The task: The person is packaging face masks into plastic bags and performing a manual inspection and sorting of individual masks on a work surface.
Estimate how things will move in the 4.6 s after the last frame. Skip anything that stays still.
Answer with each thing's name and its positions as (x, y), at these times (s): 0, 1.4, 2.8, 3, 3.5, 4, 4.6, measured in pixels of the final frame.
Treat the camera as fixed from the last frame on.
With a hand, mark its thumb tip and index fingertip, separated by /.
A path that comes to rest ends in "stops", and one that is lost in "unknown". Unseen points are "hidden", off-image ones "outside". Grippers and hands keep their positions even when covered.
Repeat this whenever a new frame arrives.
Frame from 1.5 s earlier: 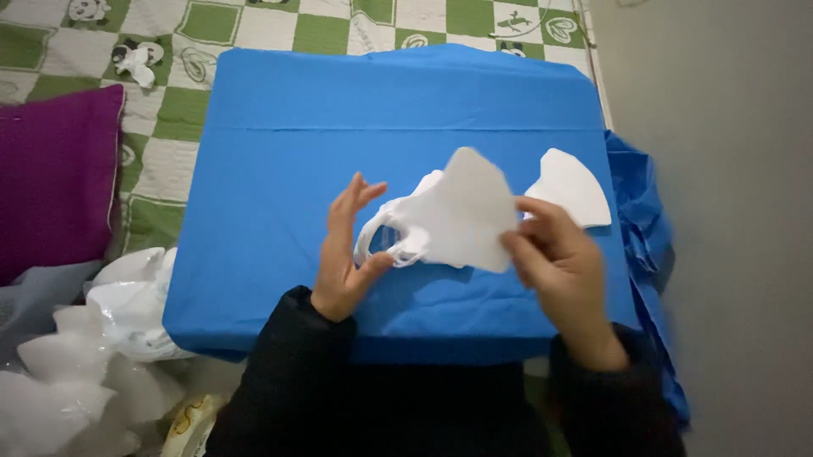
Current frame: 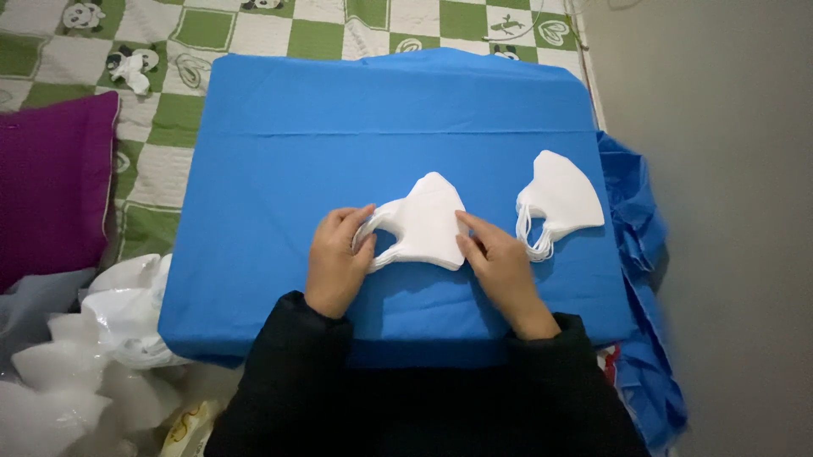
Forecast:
white folded face mask: (563, 194) (559, 192) (431, 222) stops
right hand: (463, 236)/(458, 211) (582, 199)/(590, 176) (468, 226)/(463, 206) (464, 228)/(456, 207) (462, 231)/(451, 209) (566, 204)/(591, 172) (554, 212)/(581, 180)

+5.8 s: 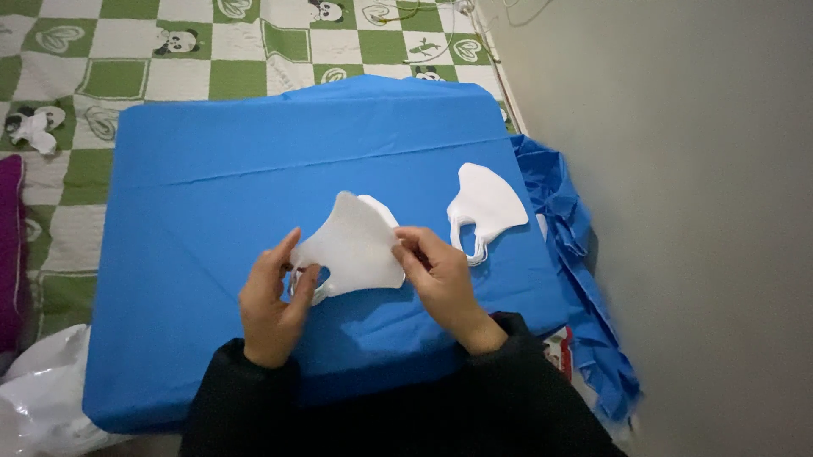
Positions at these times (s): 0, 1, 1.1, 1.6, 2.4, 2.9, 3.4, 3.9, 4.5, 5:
white folded face mask: (488, 201) (488, 201) (488, 201) (488, 201) (488, 201) (481, 199) (479, 200) (358, 255) (366, 243) (363, 246)
left hand: (313, 269)/(293, 229) (311, 266)/(308, 236) (315, 270)/(310, 237) (314, 268)/(312, 243) (315, 260)/(302, 240) (314, 260)/(302, 242) (310, 259)/(299, 237) (321, 280)/(300, 235) (301, 260)/(302, 237) (312, 269)/(306, 236)
right hand: (398, 249)/(392, 235) (397, 247)/(383, 230) (396, 249)/(382, 233) (406, 247)/(393, 230) (490, 211)/(508, 177) (493, 210)/(507, 174) (508, 193)/(506, 191) (402, 251)/(391, 228) (405, 234)/(398, 209) (397, 238)/(384, 219)

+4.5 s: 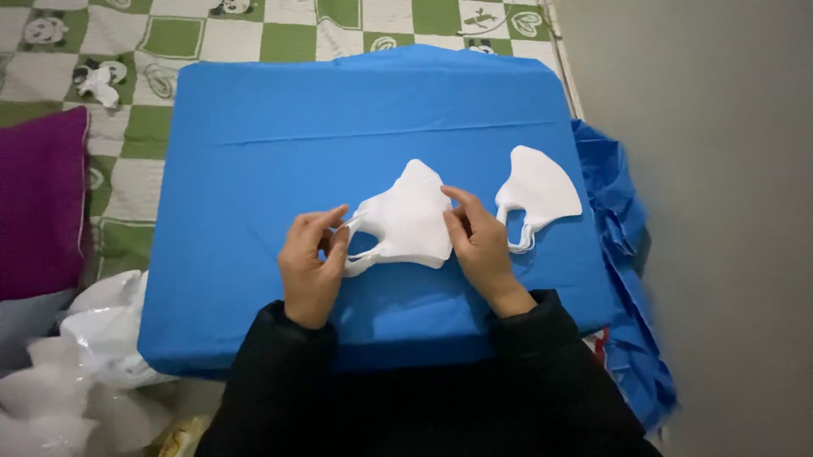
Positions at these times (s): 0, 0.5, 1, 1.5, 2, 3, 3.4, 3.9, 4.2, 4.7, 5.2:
white folded face mask: (541, 188) (541, 188) (541, 188) (541, 188) (528, 184) (423, 218) (407, 213) (401, 222) stops
left hand: (343, 231)/(346, 207) (352, 240)/(349, 207) (347, 243)/(353, 217) (353, 230)/(344, 210) (352, 231)/(339, 212) (363, 259)/(336, 197) (347, 232)/(332, 195) (349, 234)/(339, 198) (352, 247)/(354, 213) (357, 237)/(343, 206) (343, 227)/(335, 201)
right hand: (448, 213)/(443, 187) (439, 217)/(428, 196) (438, 221)/(426, 206) (535, 197)/(562, 159) (529, 199)/(559, 167) (474, 231)/(462, 207) (449, 218)/(449, 183) (442, 224)/(431, 200) (437, 226)/(425, 207) (496, 202)/(496, 179) (538, 203)/(565, 166)

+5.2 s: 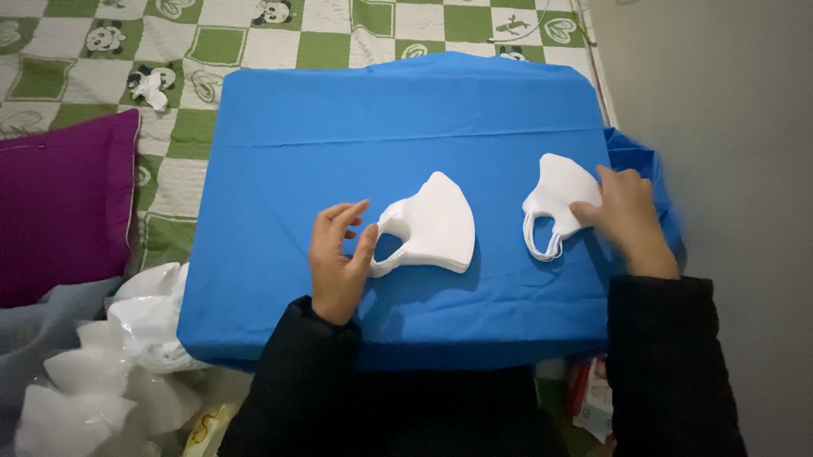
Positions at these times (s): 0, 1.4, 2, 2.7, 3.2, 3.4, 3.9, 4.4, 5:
white folded face mask: (564, 193) (439, 216) (434, 224) (436, 224) (436, 224) (436, 224) (436, 224) hidden hidden
white folded face mask: hidden (566, 195) (566, 195) (566, 195) (564, 191) (563, 192) (532, 200) (444, 212) (436, 222)
left hand: (374, 226)/(368, 201) (380, 231)/(371, 199) (377, 245)/(385, 206) (376, 228)/(365, 199) (376, 229)/(366, 201) (376, 230)/(365, 202) (396, 246)/(369, 191) (380, 228)/(370, 195) (384, 237)/(382, 202)
right hand: (570, 208)/(600, 171) (481, 219)/(486, 189) (466, 223)/(453, 207) (569, 206)/(594, 173) (570, 204)/(588, 165) (573, 205)/(589, 169) (574, 206)/(579, 193) (485, 214)/(488, 186) (467, 225)/(454, 209)

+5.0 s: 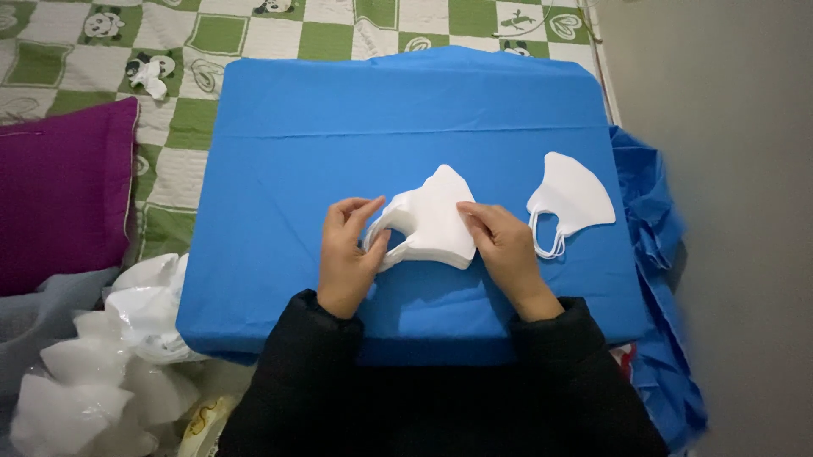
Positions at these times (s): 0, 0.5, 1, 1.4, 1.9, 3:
white folded face mask: (573, 194) (573, 194) (573, 194) (576, 189) (453, 210) (434, 215)
left hand: (385, 232)/(384, 197) (377, 237)/(384, 204) (385, 223)/(375, 197) (386, 225)/(375, 197) (397, 247)/(379, 188) (377, 231)/(386, 205)
right hand: (470, 221)/(456, 205) (485, 217)/(477, 195) (575, 210)/(605, 166) (601, 193)/(605, 188) (505, 226)/(499, 193) (467, 220)/(458, 202)

